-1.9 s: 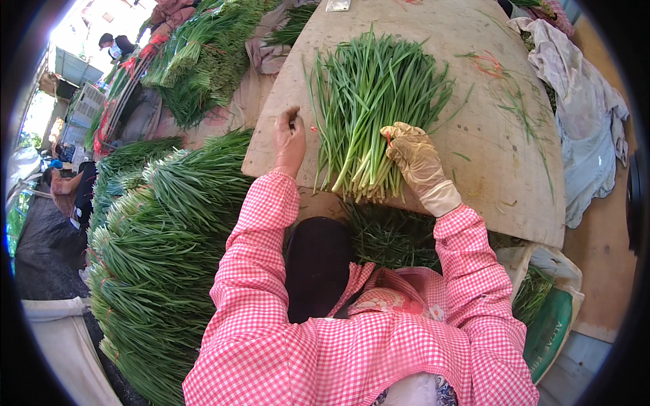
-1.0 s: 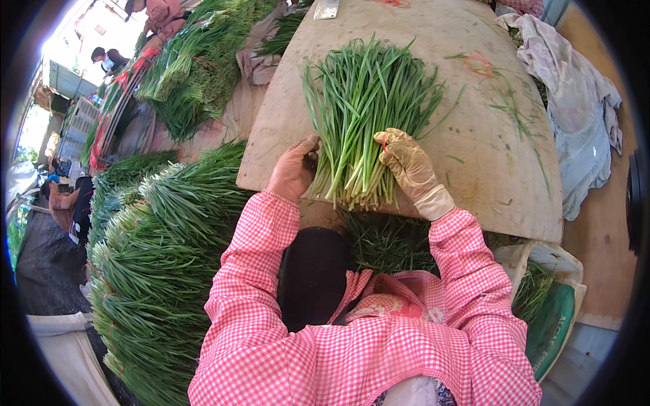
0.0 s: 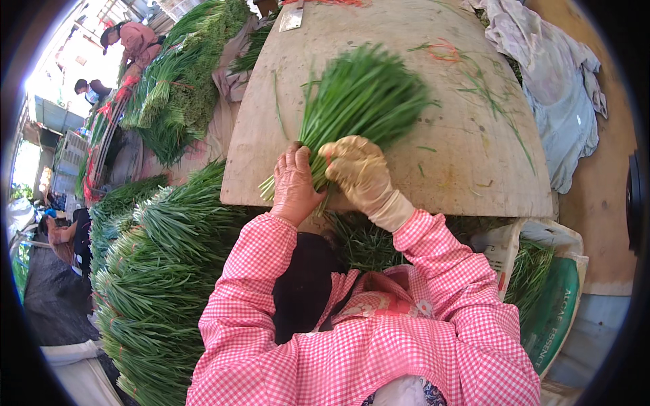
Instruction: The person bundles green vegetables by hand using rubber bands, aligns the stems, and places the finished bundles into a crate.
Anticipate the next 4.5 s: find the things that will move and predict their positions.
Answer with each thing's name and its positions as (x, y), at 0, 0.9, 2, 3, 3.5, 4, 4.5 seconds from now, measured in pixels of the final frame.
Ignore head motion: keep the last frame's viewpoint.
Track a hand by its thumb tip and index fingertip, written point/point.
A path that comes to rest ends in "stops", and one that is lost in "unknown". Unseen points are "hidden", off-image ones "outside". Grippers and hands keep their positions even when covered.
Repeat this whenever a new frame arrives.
bunch of green chives: (350, 117) (351, 131) (347, 135) (344, 135) (359, 127) (363, 136) (349, 148)
red tie band: (329, 159) (304, 150) (305, 151) (313, 158) (317, 157) (336, 186) (331, 182)
left hand: (324, 187)/(309, 148) (301, 147)/(298, 143) (300, 153)/(301, 140) (302, 155)/(303, 148) (344, 190)/(310, 147) (339, 192)/(309, 146) (333, 192)/(340, 189)
right hand: (330, 173)/(327, 167) (309, 161)/(312, 161) (309, 157)/(317, 150) (318, 175)/(316, 165) (319, 162)/(322, 173) (357, 220)/(355, 225) (372, 205)/(350, 205)

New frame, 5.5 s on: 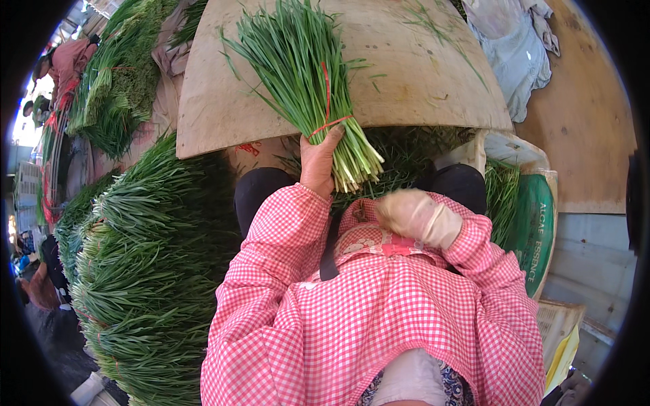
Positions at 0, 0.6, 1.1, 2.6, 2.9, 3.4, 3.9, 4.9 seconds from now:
bunch of green chives: (308, 91) (307, 84) (307, 86) (293, 93) (293, 102) (295, 98) (350, 89) outside
red tie band: (329, 124) (342, 121) (338, 118) (317, 128) (309, 117) (308, 114) (348, 153) hidden
left hand: (341, 130)/(327, 120) (334, 124)/(322, 121) (326, 123)/(321, 120) (294, 139)/(326, 133) (281, 141)/(308, 126) (282, 140)/(306, 123) (318, 155)/(352, 151) (314, 2)/outside
right hand: (383, 211)/(385, 207) (351, 165)/(359, 161) (363, 172)/(378, 170) (338, 202)/(316, 194) (380, 213)/(368, 215) (395, 156)/(391, 149) (382, 120)/(345, 117) (349, 20)/outside

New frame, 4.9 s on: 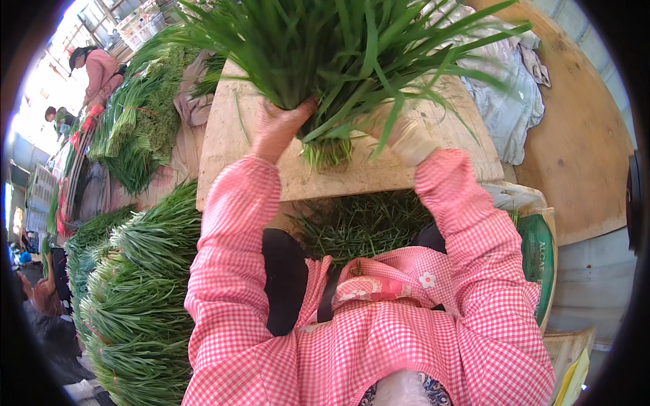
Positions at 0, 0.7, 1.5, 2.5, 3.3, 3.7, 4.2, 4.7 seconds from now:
bunch of green chives: (330, 71) (315, 124) (325, 139) (325, 135) (327, 140) (327, 159) stops
red tie band: hidden (322, 177) (330, 172) (340, 172) (330, 164) (331, 175) (330, 167) (334, 176)
left hand: (310, 91)/(296, 69) (277, 85)/(279, 91) (335, 208)/(335, 192) (326, 173)/(325, 169) (297, 176)/(289, 175) (301, 202)/(328, 193) (304, 198)/(330, 183) (315, 197)/(339, 188)
right hand: (338, 107)/(341, 76) (321, 108)/(322, 103) (345, 207)/(332, 200) (328, 216)/(325, 194) (336, 208)/(324, 201) (344, 229)/(331, 233) (386, 226)/(385, 221) (342, 250)/(347, 245)

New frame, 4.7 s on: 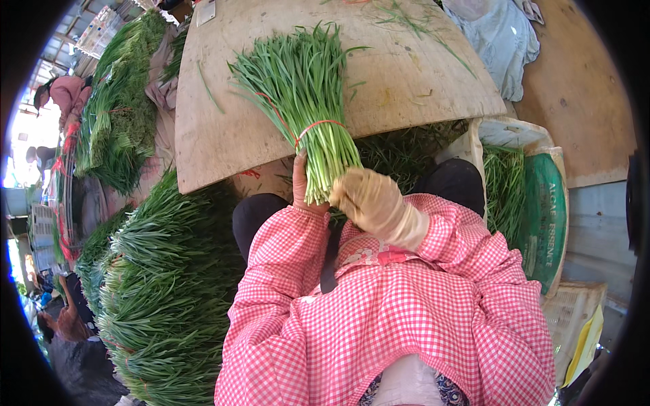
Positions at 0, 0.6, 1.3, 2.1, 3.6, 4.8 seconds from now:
bunch of green chives: (308, 104) (302, 101) (303, 100) (297, 102) (380, 63) (324, 54)
red tie band: (317, 123) (308, 111) (309, 113) (304, 115) (381, 148) (246, 96)
left hand: (298, 150)/(325, 136) (284, 150)/(311, 131) (289, 150)/(315, 131) (283, 152)/(317, 132) (371, 150)/(354, 90) (305, 85)/(284, 47)
right hand: (336, 206)/(341, 199) (343, 193)/(340, 153) (414, 160)/(409, 174) (361, 174)/(350, 185) (396, 82)/(390, 57) (361, 56)/(362, 36)

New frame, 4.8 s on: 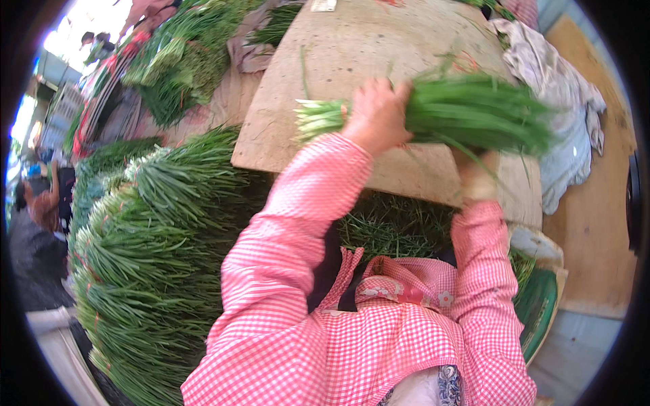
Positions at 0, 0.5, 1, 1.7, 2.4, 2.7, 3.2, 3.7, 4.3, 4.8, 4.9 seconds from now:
bunch of green chives: (432, 114) (413, 142) (408, 142) (408, 153) (408, 153) (408, 152) (410, 156) (415, 156) stops
red tie band: (344, 112) (364, 140) (369, 146) hidden hidden hidden hidden (388, 152) stops
left hand: (403, 132)/(402, 88) (364, 161)/(358, 103) (334, 179)/(334, 142) (313, 127)/(318, 125) (319, 153)/(313, 137) (320, 155)/(314, 137) (326, 157)/(319, 138) (332, 142)/(338, 135) (326, 142)/(341, 135) (327, 140)/(341, 138) (328, 140)/(340, 140)
right hand: (461, 133)/(467, 114) (474, 224)/(439, 210) (389, 198)/(381, 190) (349, 154)/(344, 144) (334, 148)/(330, 138) (329, 150)/(325, 142) (338, 147)/(339, 141) (378, 154)/(376, 126) (359, 163)/(361, 158) (353, 166)/(350, 160) (343, 165)/(340, 161)

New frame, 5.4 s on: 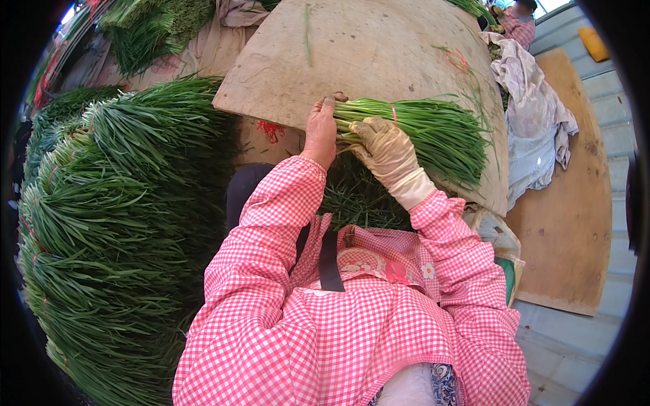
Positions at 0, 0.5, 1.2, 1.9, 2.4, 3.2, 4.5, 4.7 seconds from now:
bunch of green chives: (418, 132) (416, 132) (420, 131) (430, 133) (428, 130) (412, 135) (454, 45) (462, 11)
red tie band: (394, 116) (394, 120) (390, 126) (388, 123) (386, 119) (380, 150) hidden hidden
left hand: (329, 95)/(342, 97) (329, 97)/(341, 98) (325, 98)/(335, 97) (365, 129)/(366, 76) (365, 157)/(379, 107) (377, 159)/(367, 147) (458, 84)/(440, 41) (468, 37)/outside
right hand: (360, 140)/(359, 129) (353, 137)/(351, 126) (336, 132)/(335, 126) (383, 142)/(401, 117) (388, 137)/(398, 113) (388, 181)/(356, 166) (423, 105)/(439, 62) (452, 45)/(450, 8)

